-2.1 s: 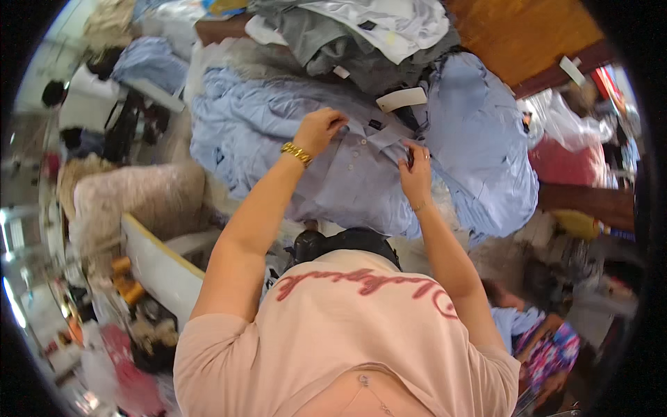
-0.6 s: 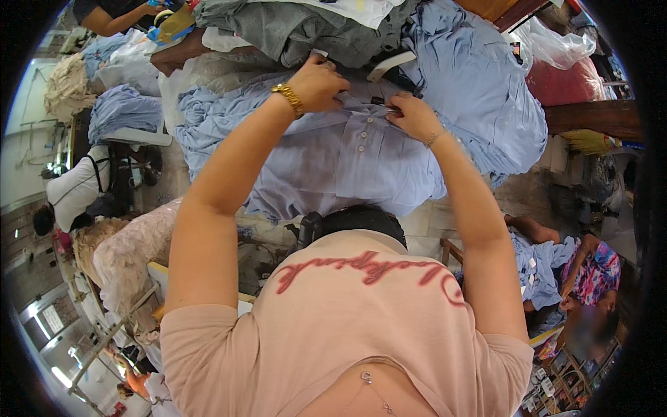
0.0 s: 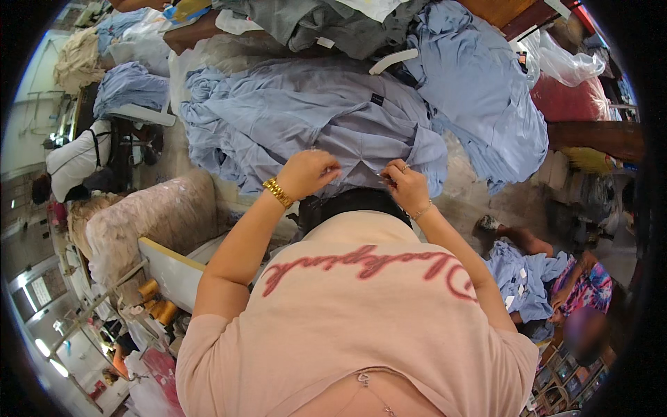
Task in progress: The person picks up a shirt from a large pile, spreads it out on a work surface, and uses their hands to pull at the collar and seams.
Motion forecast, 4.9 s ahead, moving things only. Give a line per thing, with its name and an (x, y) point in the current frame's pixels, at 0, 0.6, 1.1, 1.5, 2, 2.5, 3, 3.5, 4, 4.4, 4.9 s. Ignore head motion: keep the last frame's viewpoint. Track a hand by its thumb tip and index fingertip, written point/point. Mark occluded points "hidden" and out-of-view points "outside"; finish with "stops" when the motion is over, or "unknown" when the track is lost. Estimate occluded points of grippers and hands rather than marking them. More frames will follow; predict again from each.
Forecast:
small metal thread snips: (386, 179) (386, 182) (400, 92) (411, 127) (415, 120) (362, 98) (375, 106) (370, 106) (371, 107) (372, 103) (369, 101)
left hand: (334, 172)/(335, 167) (350, 148)/(349, 142) (317, 97)/(317, 90) (341, 101)/(344, 95) (373, 92)/(373, 88) (368, 132)/(371, 130) (356, 98)/(355, 96) (356, 90)/(355, 89) (349, 85)/(350, 86) (348, 80)/(350, 80) (350, 80)/(352, 81)
right hand: (389, 178)/(388, 174) (386, 184)/(384, 176) (401, 96)/(400, 86) (402, 125)/(399, 118) (403, 121)/(398, 113) (367, 103)/(354, 94) (375, 109)/(370, 106) (371, 111)/(377, 105) (374, 114)/(377, 109) (372, 106)/(377, 99) (368, 105)/(374, 100)

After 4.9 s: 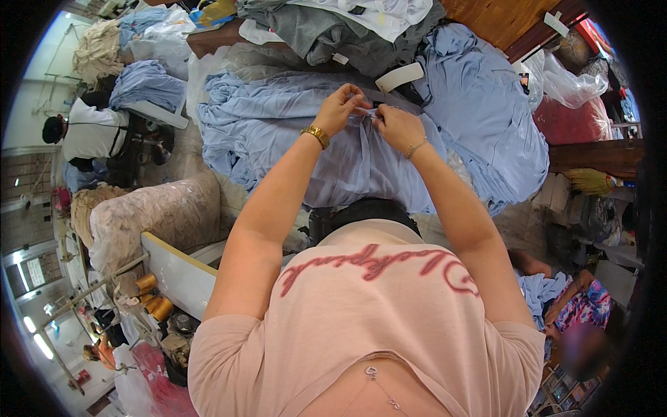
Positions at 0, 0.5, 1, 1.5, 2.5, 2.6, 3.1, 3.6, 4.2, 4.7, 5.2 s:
light blue buttoned shirt: (354, 154) (354, 155) (335, 150) (335, 142) (358, 152) (358, 152) (363, 156) (358, 155) (349, 148) stops
small metal thread snips: (377, 116) (376, 114) (364, 120) (387, 118) (390, 124) (389, 123) (385, 125) (380, 124) (397, 120) (388, 165) (425, 179)
left hand: (361, 96)/(363, 96) (358, 93)/(360, 93) (237, 114)/(229, 108) (368, 158)/(364, 147) (356, 119)/(356, 118) (355, 116)/(354, 114) (368, 124)/(362, 120) (363, 118)/(360, 122) (297, 118)/(303, 118) (323, 183)/(324, 169) (231, 204)/(226, 200)
right hand: (376, 120)/(382, 115) (375, 119)/(381, 115) (372, 120)/(363, 111) (388, 116)/(385, 112) (394, 129)/(388, 123) (393, 125)/(388, 120) (387, 127)/(387, 121) (378, 130)/(383, 122) (390, 126)/(392, 120) (386, 168)/(382, 163) (421, 180)/(421, 180)

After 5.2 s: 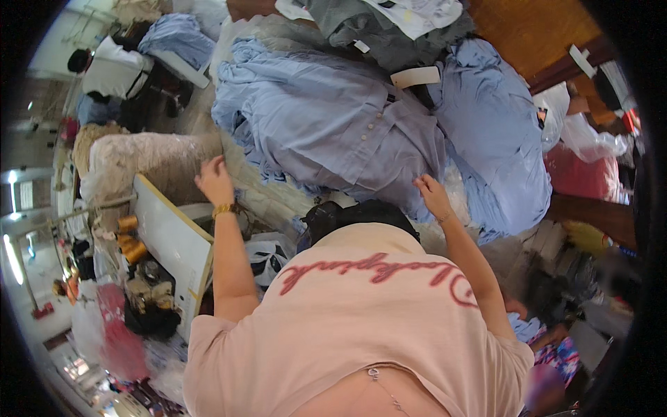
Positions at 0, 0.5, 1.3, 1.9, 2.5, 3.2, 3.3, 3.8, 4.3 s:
light blue buttoned shirt: (349, 136) (351, 136) (343, 138) (342, 142) (346, 140) (348, 148) (348, 148) (346, 149) (346, 140)
small metal thread snips: (420, 182) (410, 220) (428, 234) (404, 205) (374, 153) (380, 155) (378, 154) (372, 157) (415, 228)
left hand: (226, 160)/(222, 156) (260, 109)/(257, 109) (235, 121)/(237, 123) (307, 131)/(312, 126) (349, 147)/(348, 133) (361, 144)/(362, 139) (362, 141)/(362, 136) (365, 135)/(363, 133) (224, 117)/(219, 112)
right hand: (416, 182)/(416, 183) (422, 201)/(419, 204) (427, 225)/(426, 228) (404, 201)/(406, 197) (368, 150)/(371, 149) (374, 154)/(379, 154) (374, 159)/(382, 156) (368, 159)/(376, 157) (422, 220)/(414, 220)

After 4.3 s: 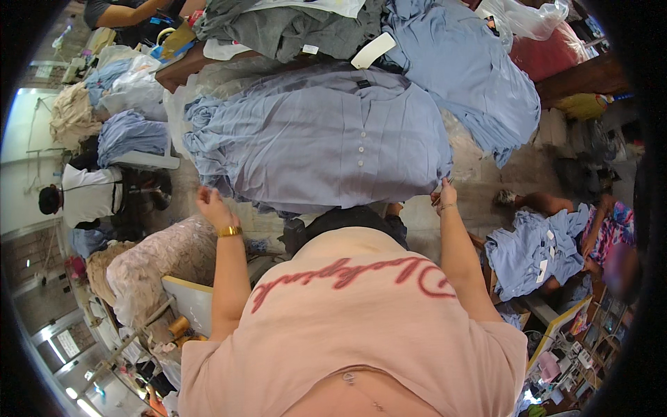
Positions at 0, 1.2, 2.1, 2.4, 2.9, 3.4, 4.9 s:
light blue buttoned shirt: (339, 144) (319, 150) (310, 137) (302, 139) (306, 98) (460, 222) (483, 70)
small metal thread snips: (442, 188) (472, 172) (442, 180) (479, 165) (628, 133) (619, 242) hidden
left hand: (217, 184)/(209, 183) (209, 146)/(209, 155) (207, 188)/(210, 194) (161, 169)/(169, 161) (47, 108)/(56, 89) (202, 96)/(201, 52) (445, 50)/(450, 27)
right hand: (443, 177)/(437, 181) (481, 155)/(478, 158) (440, 160)/(442, 168) (476, 137)/(479, 141) unknown

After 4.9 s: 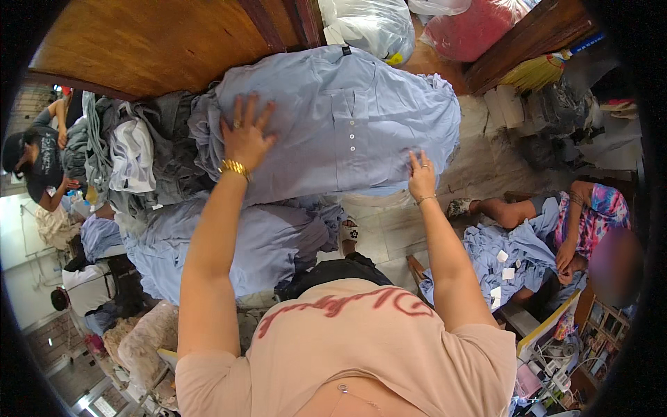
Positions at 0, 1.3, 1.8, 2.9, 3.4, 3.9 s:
light blue buttoned shirt: (339, 127) (151, 323) stops
light blue buttoned shirt: (255, 245) (219, 248) (185, 284) (134, 313) (128, 258) (174, 283)
small metal thread snips: hidden (317, 268) (325, 285) (177, 332) (188, 191) hidden
left hand: (274, 136)/(270, 103) (161, 293)/(166, 288) (153, 278)/(159, 275) (61, 308)/(58, 294) (43, 272)/(40, 262) (140, 308)/(139, 303)
right hand: (415, 169)/(415, 154) (314, 251)/(314, 254) (315, 270)/(321, 275) (153, 312)/(167, 280) (117, 135)/(126, 142) (311, 276)/(306, 271)

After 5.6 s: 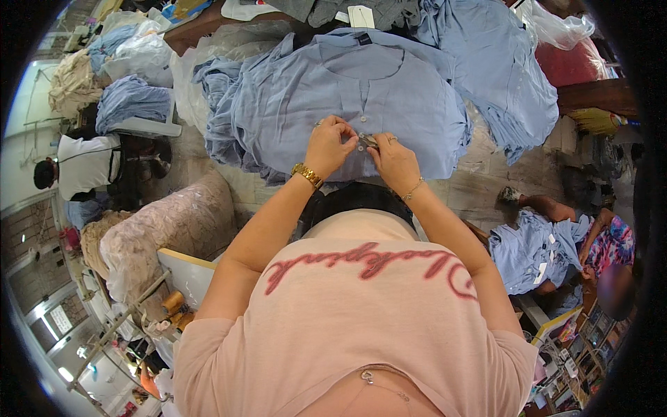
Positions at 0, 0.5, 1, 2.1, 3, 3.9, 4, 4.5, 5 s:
small metal thread snips: (368, 141) (387, 155) (339, 189) (408, 129) (371, 103) (369, 110) (368, 109) (373, 110) (414, 103)
left hand: (355, 139)/(350, 136) (320, 188)/(323, 171) (318, 234)/(318, 199) (337, 89)/(328, 82) (338, 87)/(335, 91) (341, 85)/(343, 90) (342, 83)/(344, 88) (336, 79)/(339, 83) (313, 95)/(314, 75)
right hand: (371, 149)/(377, 142) (376, 165)/(385, 153) (342, 201)/(344, 194) (395, 132)/(399, 119) (360, 104)/(365, 103) (370, 117)/(368, 105) (370, 117)/(368, 106) (368, 114)/(370, 108) (401, 101)/(398, 96)

